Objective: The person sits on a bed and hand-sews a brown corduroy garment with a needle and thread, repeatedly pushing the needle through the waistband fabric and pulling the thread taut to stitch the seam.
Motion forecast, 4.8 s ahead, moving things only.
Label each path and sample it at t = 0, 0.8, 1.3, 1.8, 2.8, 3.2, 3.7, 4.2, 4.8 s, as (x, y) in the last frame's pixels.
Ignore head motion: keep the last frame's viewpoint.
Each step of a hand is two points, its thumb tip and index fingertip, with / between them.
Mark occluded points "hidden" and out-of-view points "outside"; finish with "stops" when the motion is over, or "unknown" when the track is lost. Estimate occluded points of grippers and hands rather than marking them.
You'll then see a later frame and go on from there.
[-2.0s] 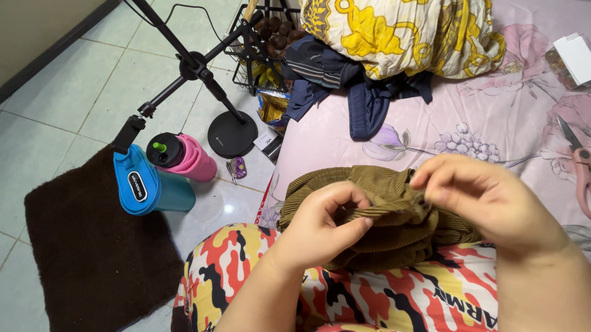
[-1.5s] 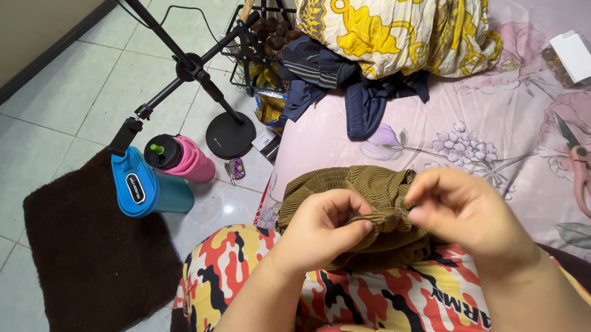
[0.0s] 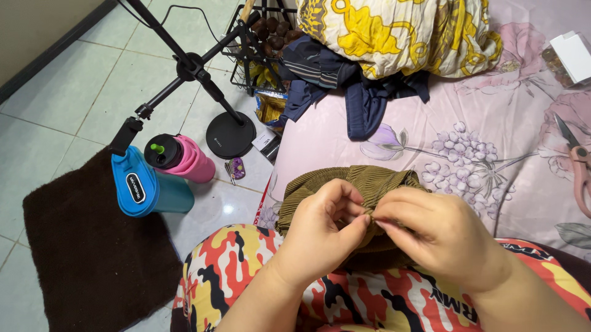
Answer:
brown corduroy garment: (371, 203) (364, 216) (369, 207) (381, 217) (374, 223) (379, 222) (376, 220) (376, 225) (383, 227)
sewing needle with thread: (372, 216) (388, 222) (374, 219) (438, 157) hidden hidden hidden (385, 217) (395, 221)
left hand: (368, 218)/(362, 203) (345, 208)/(345, 195) (359, 217)/(355, 217) (362, 219)/(365, 210) (280, 187)/(277, 192) (360, 215)/(362, 179) (379, 237)/(376, 228) (366, 231)/(365, 226) (366, 233)/(374, 221)
right hand: (387, 226)/(380, 212) (399, 230)/(404, 227) (385, 232)/(383, 212) (442, 164)/(436, 146) (541, 211)/(532, 222) (451, 221)/(445, 228) (431, 249)/(437, 244) (398, 227)/(375, 199) (406, 219)/(409, 223)

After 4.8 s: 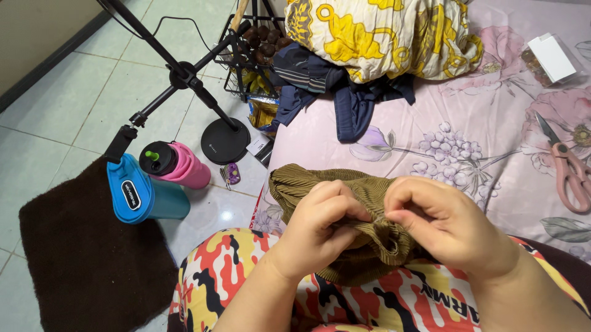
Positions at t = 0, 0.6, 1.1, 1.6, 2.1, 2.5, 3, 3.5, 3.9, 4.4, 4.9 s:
brown corduroy garment: (371, 223) (372, 224) (366, 224) (370, 223) (368, 222) (365, 228) (367, 203) (366, 203) (368, 228) (370, 224) (376, 222)
sewing needle with thread: (382, 218) (383, 210) hidden hidden hidden (371, 215) (373, 214) (368, 211) (376, 219) (403, 224) (432, 155)
left hand: (355, 230)/(362, 217) (361, 229)/(366, 218) (352, 215)/(347, 221) (360, 228)/(354, 227) (359, 225)/(355, 222) (363, 219)/(361, 219) (367, 219)/(363, 214) (364, 216)/(360, 213) (362, 217)/(358, 215) (353, 225)/(355, 215) (356, 220)/(352, 210)
right hand: (393, 215)/(396, 218) (389, 204)/(387, 205) (389, 215)/(396, 221) (411, 237)/(413, 234) (413, 216)/(409, 198) (383, 226)/(380, 213) (384, 228)/(384, 217) (382, 221)/(378, 208) (389, 226)/(371, 194) (409, 239)/(425, 234) (444, 159)/(450, 161)

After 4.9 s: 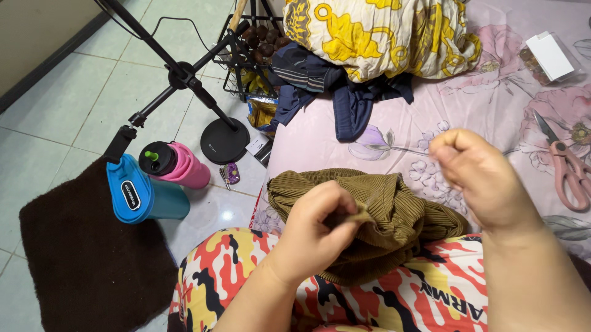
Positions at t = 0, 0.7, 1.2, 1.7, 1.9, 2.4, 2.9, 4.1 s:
brown corduroy garment: (374, 223) (367, 225) (369, 225) (356, 225) (352, 225) (350, 214) (352, 206) (342, 210)
sewing needle with thread: (430, 155) hidden hidden hidden hidden (352, 197) hidden (348, 203)
left hand: (353, 221)/(349, 211) (351, 224)/(348, 229) (359, 227)/(353, 228) (312, 207)/(304, 205) (324, 196)/(312, 195) (311, 176)/(332, 167) (335, 209)/(325, 164) (327, 185)/(324, 170)
right hand: (442, 159)/(448, 161) (424, 219)/(435, 226) (420, 216)/(429, 223) (407, 255)/(407, 248) (373, 256)/(375, 230) (376, 247)/(381, 237) (395, 253)/(394, 236) (367, 245)/(371, 230)

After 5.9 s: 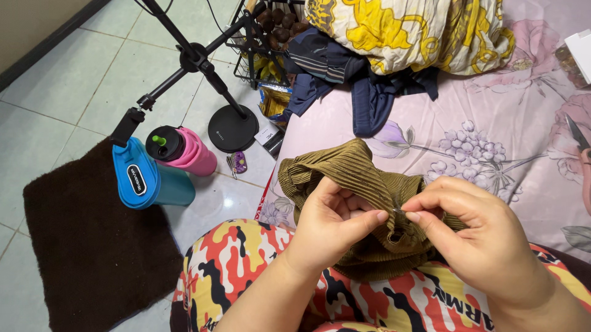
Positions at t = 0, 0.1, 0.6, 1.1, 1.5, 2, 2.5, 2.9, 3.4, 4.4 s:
brown corduroy garment: (371, 198) (371, 198) (373, 201) (375, 203) (376, 198) (376, 197) (375, 197) (375, 202) (375, 217) (382, 215)
sewing needle with thread: hidden (400, 211) (397, 214) (393, 222) hidden hidden hidden hidden hidden (387, 217)
left hand: (378, 217)/(370, 175) (378, 217)/(369, 174) (382, 221)/(376, 182) (389, 228)/(380, 206) (385, 230)/(381, 211) (380, 231)/(377, 216) (372, 233)/(377, 206) (361, 236)/(371, 212) (362, 220)/(361, 198) (372, 227)/(369, 219)

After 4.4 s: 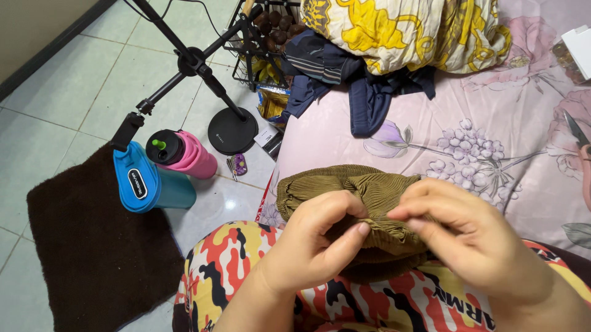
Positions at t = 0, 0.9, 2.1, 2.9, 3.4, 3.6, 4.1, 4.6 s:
brown corduroy garment: (374, 217) (378, 217) (373, 206) (387, 229) (387, 231) (383, 232) stops
sewing needle with thread: (380, 218) (403, 219) (391, 222) (424, 183) (393, 218) (408, 199) (409, 187) hidden
left hand: (364, 229)/(361, 220) (370, 218)/(375, 228) (381, 220)/(383, 225) (379, 234)/(382, 231) (385, 252)/(381, 241) (389, 248)/(382, 242) (386, 250)/(384, 248) (365, 220)/(376, 228)
right hand: (415, 228)/(399, 222) (422, 229)/(417, 212) (400, 234)/(405, 219) (432, 198)/(423, 172) (405, 222)/(393, 201) (409, 206)/(402, 186) (415, 189)/(413, 170) (410, 237)/(403, 219)

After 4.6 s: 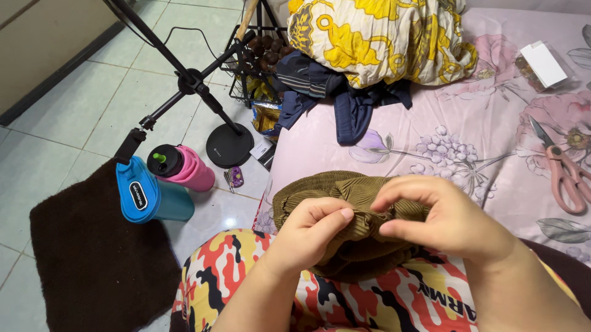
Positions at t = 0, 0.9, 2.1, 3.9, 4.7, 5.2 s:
brown corduroy garment: (362, 223) (369, 223) (357, 209) (354, 212) (353, 207) (350, 203)
sewing needle with thread: hidden hidden (395, 234) (389, 255) hidden hidden
left hand: (348, 214)/(358, 222) (358, 228)/(351, 222) (359, 262)/(363, 249) (362, 274)/(370, 264) (373, 273)/(376, 263) (371, 266)/(365, 257)
right hand: (389, 229)/(382, 213) (421, 241)/(432, 234) (416, 236)/(402, 217) (403, 259)/(398, 252) (399, 264)/(398, 261) (393, 258)/(397, 261)

